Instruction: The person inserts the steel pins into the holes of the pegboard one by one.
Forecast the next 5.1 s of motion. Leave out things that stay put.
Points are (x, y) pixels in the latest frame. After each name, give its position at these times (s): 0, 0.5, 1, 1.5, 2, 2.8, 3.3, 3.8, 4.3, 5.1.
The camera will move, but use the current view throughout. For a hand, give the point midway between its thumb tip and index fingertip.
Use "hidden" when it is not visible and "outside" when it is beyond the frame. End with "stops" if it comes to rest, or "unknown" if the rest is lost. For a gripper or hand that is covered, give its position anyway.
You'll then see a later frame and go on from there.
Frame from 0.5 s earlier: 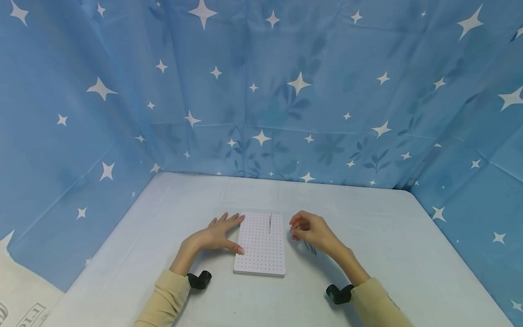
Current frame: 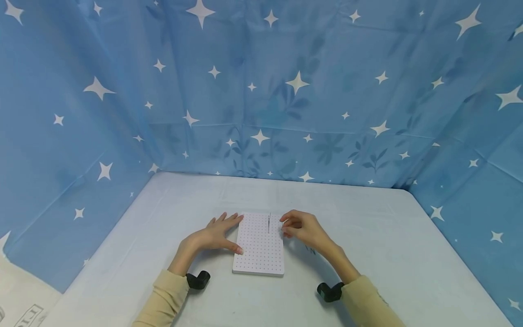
steel pin: (283, 225) (276, 226) (271, 226) (269, 229) stops
right hand: (286, 227) (281, 227) (277, 227) (273, 230) (275, 231) (293, 233) (303, 236) (309, 239) stops

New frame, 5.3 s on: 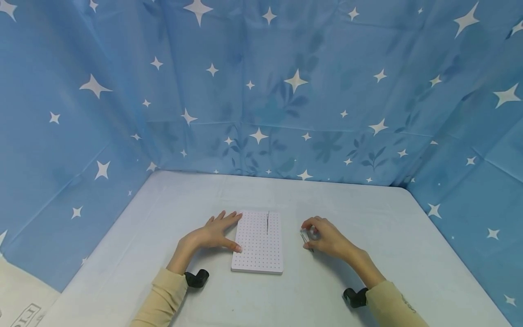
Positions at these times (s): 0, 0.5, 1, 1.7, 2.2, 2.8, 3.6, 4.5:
steel pin: (303, 236) (305, 232) (303, 230) (295, 225) (288, 222) (281, 215) (273, 212) (271, 215)
right hand: (307, 238) (307, 238) (305, 234) (297, 227) (289, 220) (282, 214) (277, 212) (276, 213)

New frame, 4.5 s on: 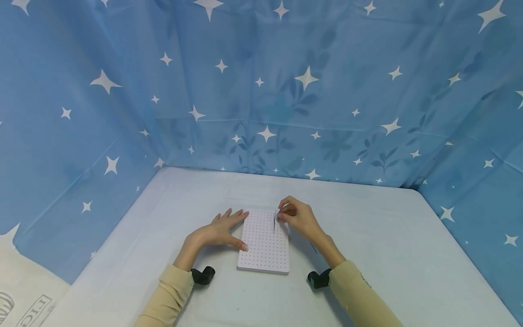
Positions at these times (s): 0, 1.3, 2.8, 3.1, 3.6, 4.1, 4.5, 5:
steel pin: hidden hidden (311, 240) (311, 240) (311, 240) (314, 238) (313, 234) (309, 228)
right hand: (283, 213) (296, 227) (316, 242) (316, 245) (316, 245) (318, 241) (317, 236) (310, 228)

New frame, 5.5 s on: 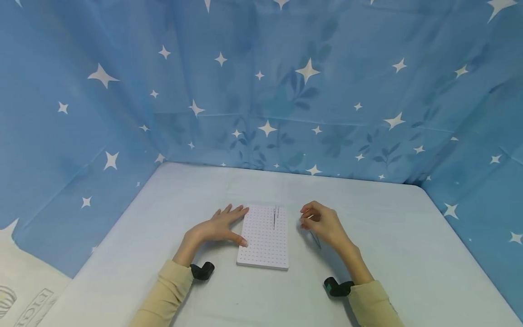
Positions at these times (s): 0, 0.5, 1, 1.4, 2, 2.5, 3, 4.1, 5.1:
steel pin: (304, 220) (297, 214) (287, 212) (282, 212) (279, 215) stops
right hand: (305, 219) (298, 212) (291, 211) (287, 211) (285, 214) (284, 215) (290, 218) (317, 233) (320, 242)

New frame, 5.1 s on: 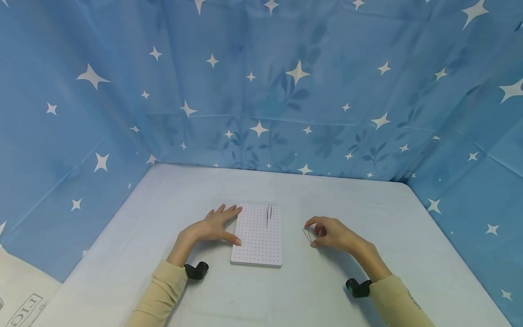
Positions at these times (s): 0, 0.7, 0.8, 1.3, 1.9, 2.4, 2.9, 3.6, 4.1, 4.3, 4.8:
steel pin: (306, 235) (306, 235) (306, 235) (306, 233) (308, 230) (307, 223) (300, 222) (293, 220) (286, 217) (282, 216) (276, 214)
right hand: (312, 239) (310, 237) (310, 237) (311, 238) (312, 232) (311, 226) (304, 224) (296, 221) (289, 216) (287, 214) (281, 211)

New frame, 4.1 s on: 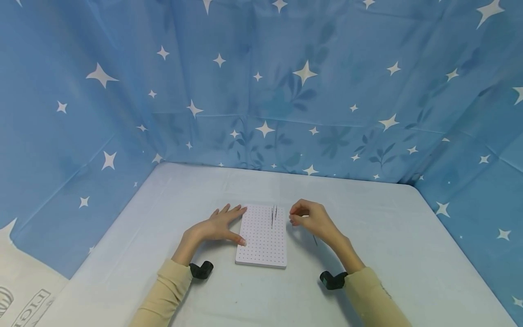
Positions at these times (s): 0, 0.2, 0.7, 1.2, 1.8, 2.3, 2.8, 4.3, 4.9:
steel pin: (291, 218) (288, 217) (281, 215) (278, 214) (276, 216) stops
right hand: (295, 217) (292, 215) (286, 211) (283, 211) (281, 214) (280, 216) (282, 217) (313, 229) (316, 235)

